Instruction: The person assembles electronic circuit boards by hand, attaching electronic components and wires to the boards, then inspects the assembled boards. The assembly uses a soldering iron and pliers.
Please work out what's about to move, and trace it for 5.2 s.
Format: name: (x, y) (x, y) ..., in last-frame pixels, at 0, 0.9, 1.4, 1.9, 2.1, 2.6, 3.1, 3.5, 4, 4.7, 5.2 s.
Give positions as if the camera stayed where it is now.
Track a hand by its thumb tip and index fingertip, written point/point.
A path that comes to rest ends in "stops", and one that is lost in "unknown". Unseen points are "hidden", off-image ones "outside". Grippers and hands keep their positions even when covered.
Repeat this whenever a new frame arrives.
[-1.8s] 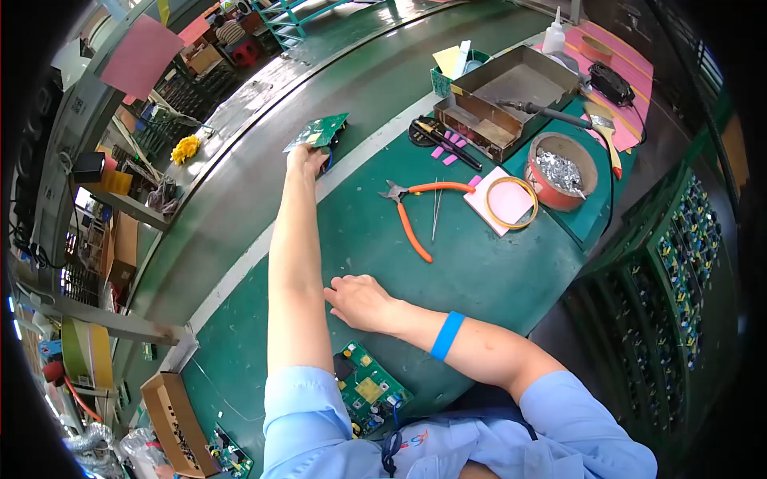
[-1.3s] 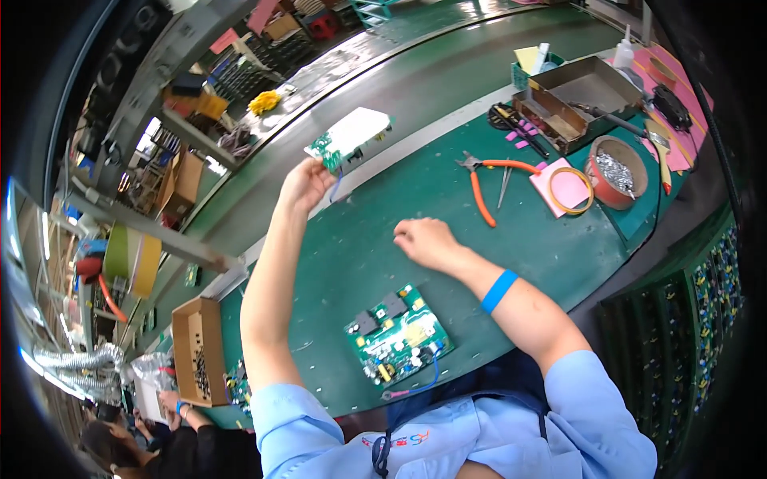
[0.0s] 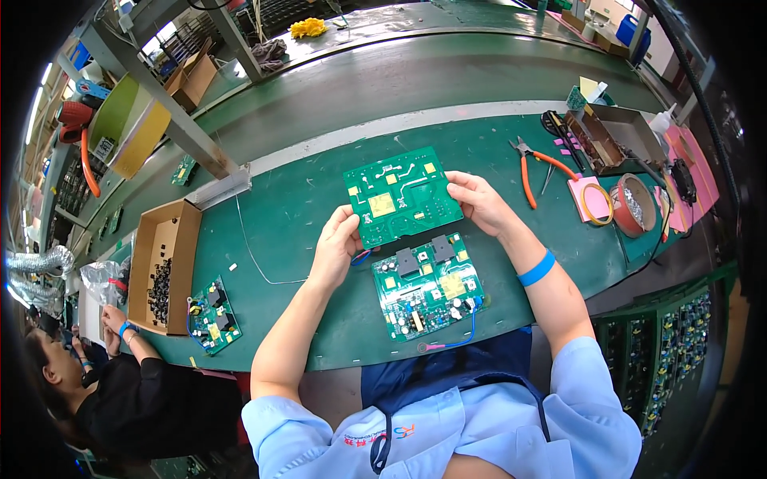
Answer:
green circuit board with blue wire: (403, 196) (373, 178) (357, 169) (360, 174) (361, 175) (353, 184) (355, 181) (356, 180) (358, 180) (378, 178) (420, 217)
orange-handled cutting pliers: (535, 163) (532, 159) (532, 156) (487, 156) (469, 166) (425, 200) (418, 208) (418, 213) (503, 151) (514, 162) (512, 167)
left hand: (357, 215)/(367, 213) (363, 219)/(356, 204) (356, 220)/(344, 208) (342, 216)/(338, 204) (341, 214)/(339, 200) (343, 209)/(341, 204) (356, 218)/(348, 206) (358, 219)/(348, 206) (350, 216)/(345, 207) (351, 219)/(351, 208) (362, 231)/(372, 221)
right hand: (449, 187)/(431, 179) (524, 167)/(537, 153) (524, 168)/(535, 167) (504, 163)/(503, 147) (471, 186)/(465, 168) (454, 208)/(442, 175) (447, 214)/(434, 186) (447, 219)/(437, 197) (484, 157)/(497, 140) (487, 166)/(493, 147) (469, 167)/(433, 170)

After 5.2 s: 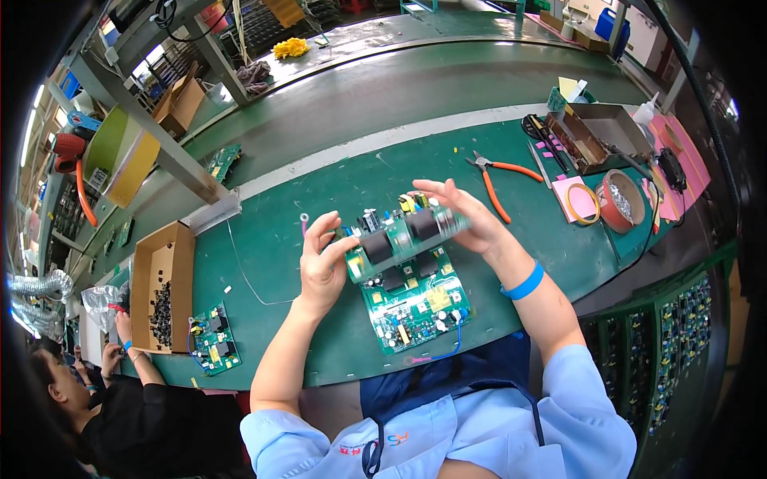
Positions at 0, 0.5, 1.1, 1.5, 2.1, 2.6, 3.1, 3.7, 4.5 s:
green circuit board with blue wire: (403, 232) (403, 245) (406, 239) (406, 238) (402, 237) (390, 236) (376, 206) (381, 215) (402, 232)
soldering iron with dark handle: (628, 159) (628, 159) (628, 159) (628, 159) (628, 159) (628, 159) (628, 159) (633, 144) (482, 191)
left hand: (348, 249)/(357, 240) (342, 248)/(351, 230) (354, 244)/(326, 205) (356, 249)/(347, 216) (345, 247)/(359, 237) (345, 242)/(356, 221) (336, 228)/(345, 208) (333, 236)/(345, 219) (348, 240)/(359, 221)
right hand: (448, 180)/(414, 185) (434, 205)/(417, 182) (441, 199)/(425, 175) (441, 200)/(427, 173) (442, 201)/(429, 168) (432, 199)/(420, 171) (641, 157)/(628, 157) (656, 154)/(640, 143) (458, 198)/(461, 197)

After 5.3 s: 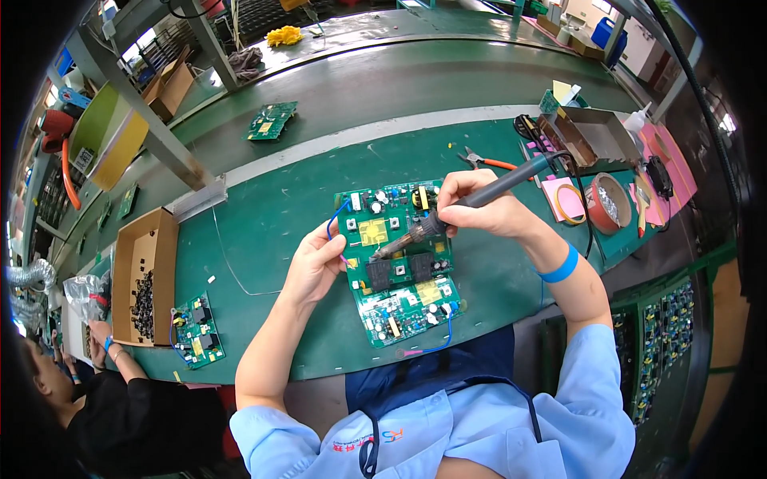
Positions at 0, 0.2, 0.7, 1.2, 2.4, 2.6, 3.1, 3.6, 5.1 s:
green circuit board with blue wire: (393, 235) (392, 232) (390, 231) (380, 222) (392, 262) (412, 290) stops
green circuit board with blue wire: (272, 120) (272, 120) (272, 120) (272, 120) (272, 120) (272, 120) (272, 120) (322, 105) (375, 156)
soldering iron with dark handle: (470, 202) (472, 202) (487, 195) (627, 208) (617, 165) stops
left hand: (345, 234)/(357, 215) (345, 233)/(356, 215) (340, 231)/(350, 215) (323, 225)/(332, 207) (335, 268)/(345, 253) (357, 297)/(364, 281) (313, 243)/(307, 222) (344, 130)/(311, 119) (336, 171)/(344, 167)
right hand: (443, 216)/(448, 214) (447, 215)/(450, 212) (458, 204)/(463, 203) (620, 196)/(621, 197) (598, 145)/(583, 141) (505, 167)/(490, 162) (421, 188)/(417, 185) (414, 210)/(410, 205) (437, 169)/(421, 175)

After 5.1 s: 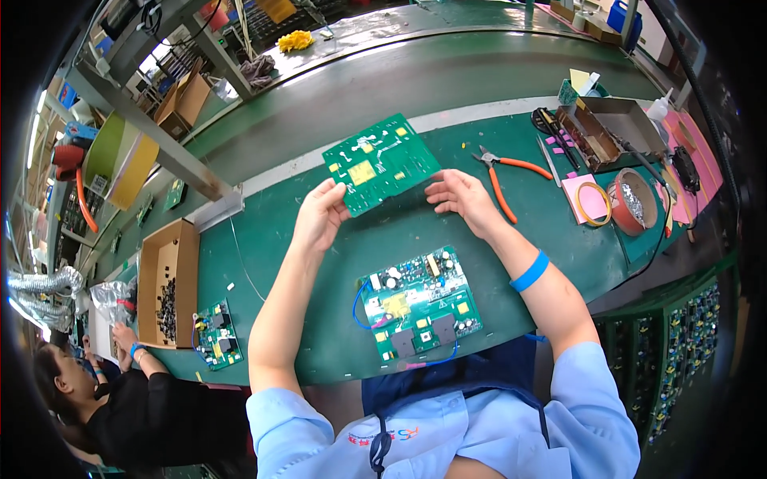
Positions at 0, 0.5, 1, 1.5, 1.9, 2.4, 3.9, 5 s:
green circuit board with blue wire: (380, 163) (399, 193) (398, 194) (391, 200) (380, 195) (363, 195) (375, 193) (397, 209)
orange-handled cutting pliers: (501, 171) (501, 171) (501, 171) (501, 171) (499, 172) (449, 179) (509, 160) (513, 163)
left hand: (342, 180)/(351, 176) (363, 208)/(374, 204) (367, 211)/(374, 201) (373, 220)/(376, 201) (365, 213)/(367, 195) (365, 210)/(361, 195) (371, 215)/(367, 197) (342, 205)/(334, 179)
right hand: (447, 173)/(432, 179) (457, 175)/(431, 177) (455, 176)/(431, 178) (467, 176)/(472, 155) (494, 197)/(512, 157) (475, 186)/(463, 160) (500, 170)/(515, 140) (450, 187)/(440, 166)

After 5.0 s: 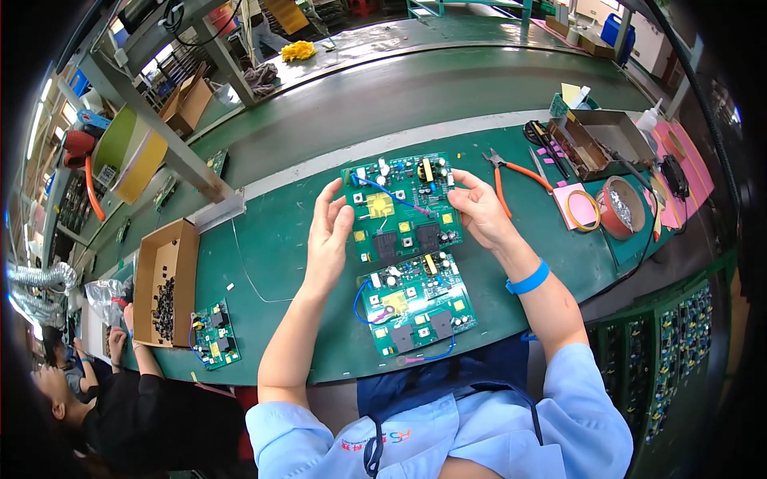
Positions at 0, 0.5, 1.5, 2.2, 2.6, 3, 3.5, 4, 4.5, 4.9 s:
green circuit board with blue wire: (401, 208) (401, 193) (418, 291) (411, 295) (384, 294) (453, 280) (674, 391) hidden (705, 369) (705, 366)
left hand: (348, 206)/(339, 182) (377, 188)/(344, 161) (351, 289)/(361, 295) (365, 309)/(367, 303) (339, 309)/(350, 294) (397, 277)/(398, 255) (678, 369)/(684, 339) unknown
right hand: (448, 192)/(438, 173) (449, 200)/(444, 167) (464, 268)/(453, 230) (442, 295)/(438, 262) (419, 305)/(423, 255) (511, 324)/(528, 261) (659, 423)/(674, 416) unknown

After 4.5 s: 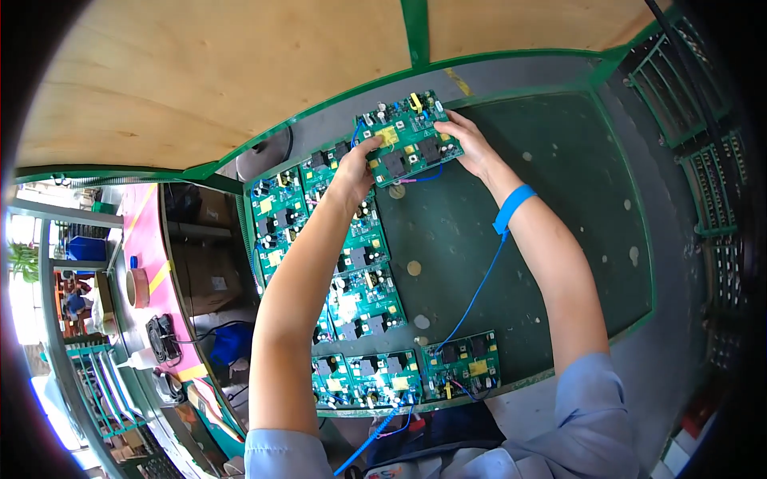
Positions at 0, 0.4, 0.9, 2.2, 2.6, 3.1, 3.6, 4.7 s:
green circuit board with blue wire: (407, 137) (401, 134) (426, 204) (449, 295) (532, 200) (486, 133) (481, 130) (477, 131)
green circuit board with blue wire: hidden hidden hidden (422, 209) (422, 209) (433, 210) (437, 225) (431, 224)
left hand: (379, 135)/(386, 138) (384, 128)/(386, 138) (407, 213)/(403, 206) (431, 315)/(418, 301) (429, 266)/(420, 240) (431, 223)/(424, 182) (436, 239)/(437, 198) (433, 238)/(431, 196)
right hand: (437, 123)/(428, 114) (428, 126)/(426, 114) (454, 195)/(450, 175) (474, 288)/(485, 257) (551, 198)/(558, 167) (504, 125)/(511, 103) (426, 162)/(416, 143) (491, 164)/(485, 140)

